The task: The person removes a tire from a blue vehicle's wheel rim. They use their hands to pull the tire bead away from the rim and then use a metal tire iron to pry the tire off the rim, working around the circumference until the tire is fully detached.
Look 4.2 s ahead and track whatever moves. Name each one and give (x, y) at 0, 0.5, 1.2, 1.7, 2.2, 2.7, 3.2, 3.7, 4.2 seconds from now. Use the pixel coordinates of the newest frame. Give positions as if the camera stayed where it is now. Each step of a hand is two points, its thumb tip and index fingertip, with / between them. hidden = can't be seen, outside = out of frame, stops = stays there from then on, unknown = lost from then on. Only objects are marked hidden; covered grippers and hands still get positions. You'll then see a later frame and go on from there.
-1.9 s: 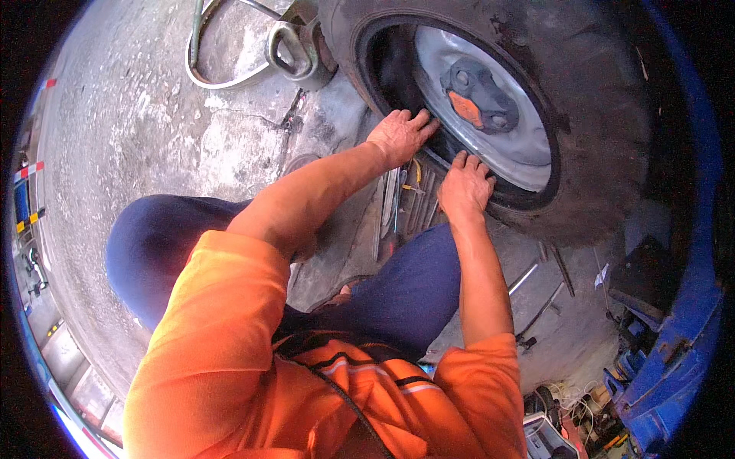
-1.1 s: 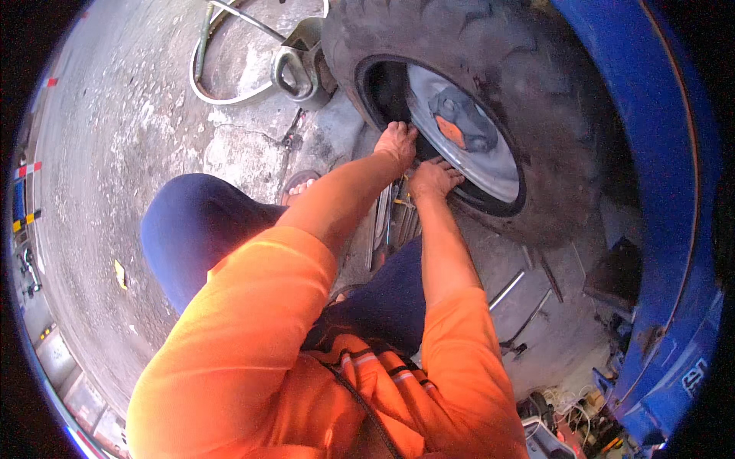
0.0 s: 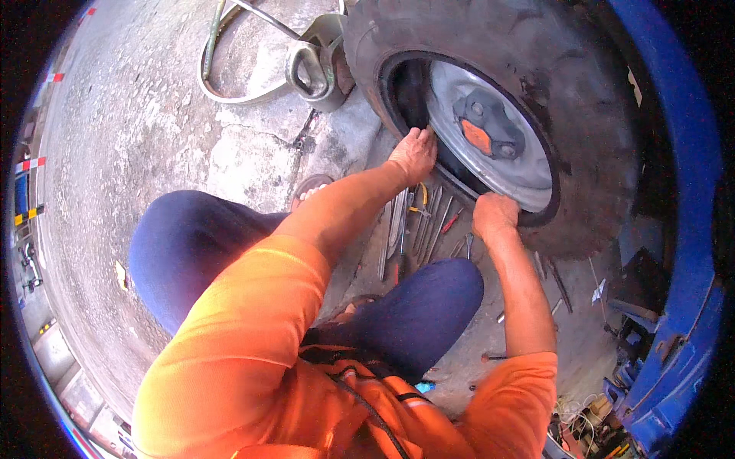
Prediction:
black rubber tire: (540, 98) (535, 93) (547, 85) (544, 91) (531, 94) (525, 85) (521, 81) (531, 102) (552, 102)
left hand: (425, 160)/(428, 141) (426, 167)/(429, 150) (445, 188)/(461, 169) (422, 163)/(438, 141) (419, 163)/(420, 154) (423, 154)/(426, 142) (439, 112)/(433, 113) (436, 73)/(446, 85) (479, 68)/(521, 67)
right hand: (478, 212)/(482, 207) (440, 185)/(444, 176) (487, 220)/(491, 218) (452, 188)/(465, 171) (437, 200)/(456, 169) (447, 188)/(463, 174) (445, 178)/(454, 171) (532, 252)/(555, 244) (581, 191)/(631, 179)

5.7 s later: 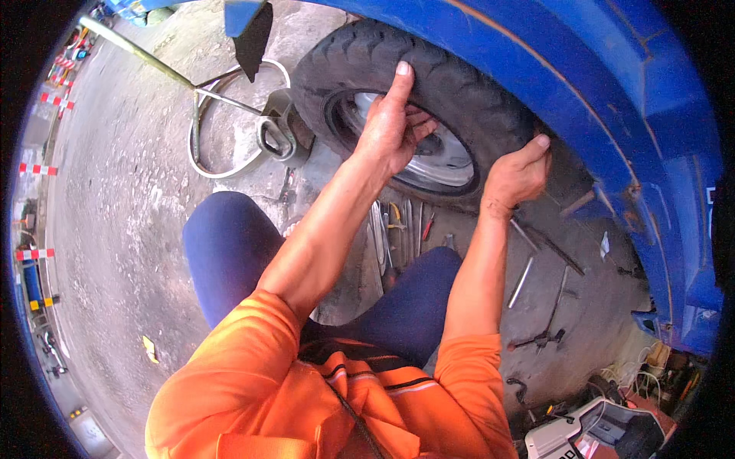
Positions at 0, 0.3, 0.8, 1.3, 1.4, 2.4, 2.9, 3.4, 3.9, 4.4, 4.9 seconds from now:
black rubber tire: (459, 106) (457, 95) (450, 90) (442, 78) (438, 79) (458, 92) (467, 105) (464, 87) (461, 110) (459, 95) (496, 111)
left hand: (399, 65)/(426, 89) (407, 60)/(418, 86) (422, 62)/(418, 80) (419, 68)/(416, 97) (413, 73)/(397, 88) (409, 55)/(402, 28) (441, 86)/(426, 38) (388, 85)/(376, 34) (401, 108)/(420, 57) (414, 97)/(425, 28) (377, 72)/(357, 3)
right hand: (539, 133)/(534, 132) (528, 98)/(524, 116) (538, 103)/(541, 115) (503, 84)/(526, 92) (505, 85)/(527, 93) (541, 161)/(544, 164) (540, 148)/(548, 156) (539, 194)/(529, 191) (530, 195)/(522, 192) (454, 224)/(470, 225) (408, 249)/(413, 248)

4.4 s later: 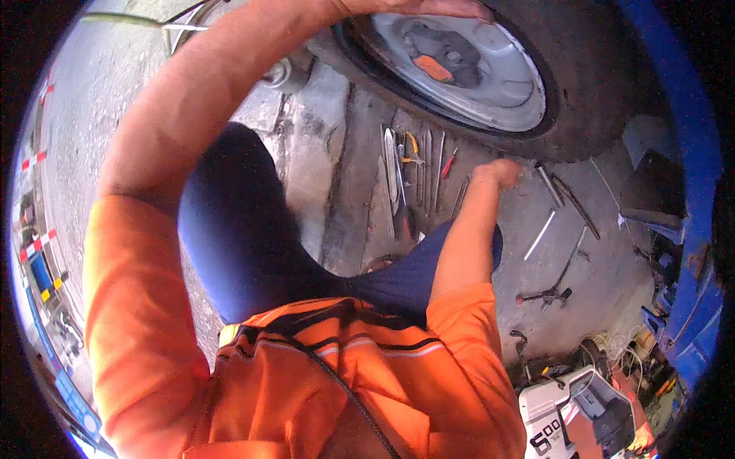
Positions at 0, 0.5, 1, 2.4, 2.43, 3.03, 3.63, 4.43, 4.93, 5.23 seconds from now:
black rubber tire: (563, 34) (593, 69) (595, 78) outside outside outside outside outside stops
tire iron with red and black handle: (403, 193) (403, 193) (406, 183) (354, 85) (353, 87) (322, 76) (311, 78) (404, 88) (370, 96) (352, 106)
right hand: (486, 168)/(503, 173) (431, 187)/(436, 187) (404, 193)/(408, 191) (372, 126)/(372, 133) (366, 128)/(366, 135) (320, 112)/(324, 118) (292, 117)/(310, 117) (470, 142)/(475, 148) (425, 153)/(440, 153) (367, 160)/(384, 160)

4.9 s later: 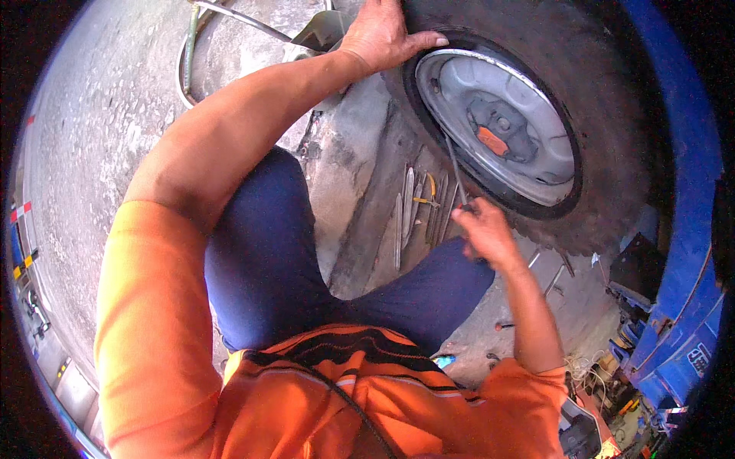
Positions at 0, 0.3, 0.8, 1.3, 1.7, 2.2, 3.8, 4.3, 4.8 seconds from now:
black rubber tire: (557, 57) (555, 59) (550, 60) (572, 91) (575, 90) (595, 104) (596, 203) (569, 201) (590, 89)
tire iron with red and black handle: (459, 186) (419, 180) (404, 178) (409, 171) (405, 167) (331, 112) (312, 84) stops
tire iron with red and black handle: (476, 238) (476, 238) (476, 238) (476, 238) (476, 238) (476, 238) (476, 238) (469, 246) (492, 250)
left hand: (439, 37)/outside (438, 38)/outside (435, 42)/outside (429, 50)/outside (439, 40)/outside (550, 93)/(628, 72) (361, 50)/(357, 41) (371, 66)/(364, 52) (373, 67)/(355, 41)
right hand: (456, 210)/(463, 206) (390, 201)/(403, 200) (375, 190)/(389, 196) (378, 191)/(392, 194) (380, 191)/(385, 192) (293, 135)/(300, 138) (484, 233)/(487, 232) (465, 271)/(475, 268) (504, 277)/(510, 270)

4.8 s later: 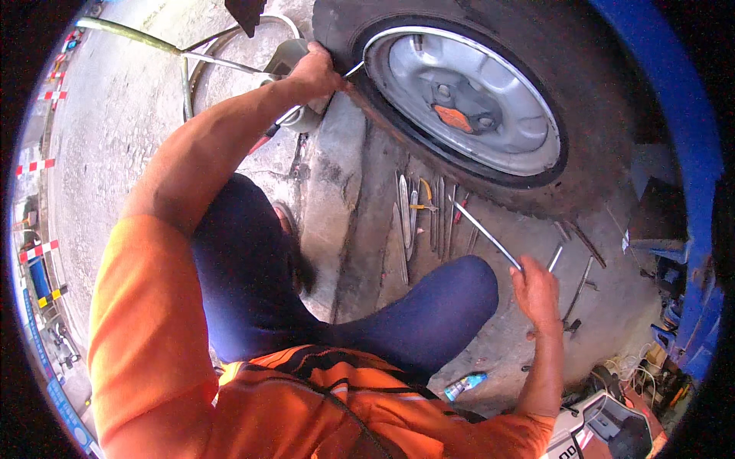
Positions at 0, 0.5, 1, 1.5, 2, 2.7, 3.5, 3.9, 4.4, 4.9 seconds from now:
black rubber tire: (546, 40) (492, 4) (482, 2) (479, 2) (475, 3) (473, 2) (499, 13) stops
tire iron with red and black handle: (293, 111) (367, 76) (368, 77) (366, 75) (370, 82) (367, 77) (322, 151) (372, 207) (384, 205) (481, 149)
tire iron with red and black handle: (501, 248) (449, 163) (442, 149) (416, 167) (404, 181) (399, 175) (397, 173) (404, 151) (404, 148) (395, 165)
left hand: (348, 85)/(329, 65) (360, 85)/(330, 56) (361, 85)/(331, 56) (359, 85)/(329, 53) (366, 90)/(335, 52) (361, 88)/(334, 48) (341, 132)/(338, 137) (398, 177)/(390, 175) (410, 160)/(406, 172) (406, 166)/(403, 172)
right hand: (515, 274)/(522, 265) (470, 193)/(482, 183) (472, 176)/(482, 186) (419, 206)/(438, 197) (390, 214)/(408, 206) (379, 201)/(393, 202) (370, 207)/(373, 216) (373, 209)/(373, 212) (364, 216)/(380, 212) (543, 200)/(538, 182)

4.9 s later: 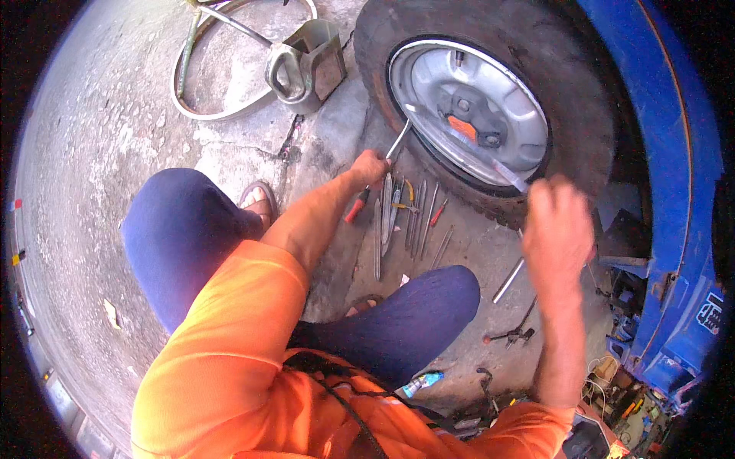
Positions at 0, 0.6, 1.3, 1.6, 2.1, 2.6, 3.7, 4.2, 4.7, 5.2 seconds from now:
black rubber tire: (540, 48) (539, 48) (562, 69) (549, 77) (549, 77) (537, 71) (555, 68) (551, 66) (552, 66) (540, 58)
tire iron with red and black handle: (488, 163) (517, 173) (501, 220) (517, 229) (516, 235) (520, 235) (471, 177) (446, 171) (418, 178) (395, 175)
tire iron with red and black handle: (385, 161) (372, 132) (359, 73) (360, 71) (361, 74) (362, 74) (378, 72) stops
left hand: (391, 163)/(387, 168) (367, 144)/(360, 141) (349, 89)/(344, 85) (352, 88)/(339, 75) (357, 87)/(337, 70) (364, 91)/(341, 50) (369, 85)/(346, 47) (368, 87)/(350, 49) (370, 88)/(356, 52) (366, 85)/(351, 48)
right hand: (535, 215)/(534, 199) (563, 183)/(560, 161) (515, 238)/(525, 222) (516, 278)/(519, 273) (486, 297)/(487, 283) (507, 297)/(486, 279) (486, 216)/(494, 195) (451, 190)/(451, 187) (404, 203)/(416, 197) (369, 204)/(389, 198)

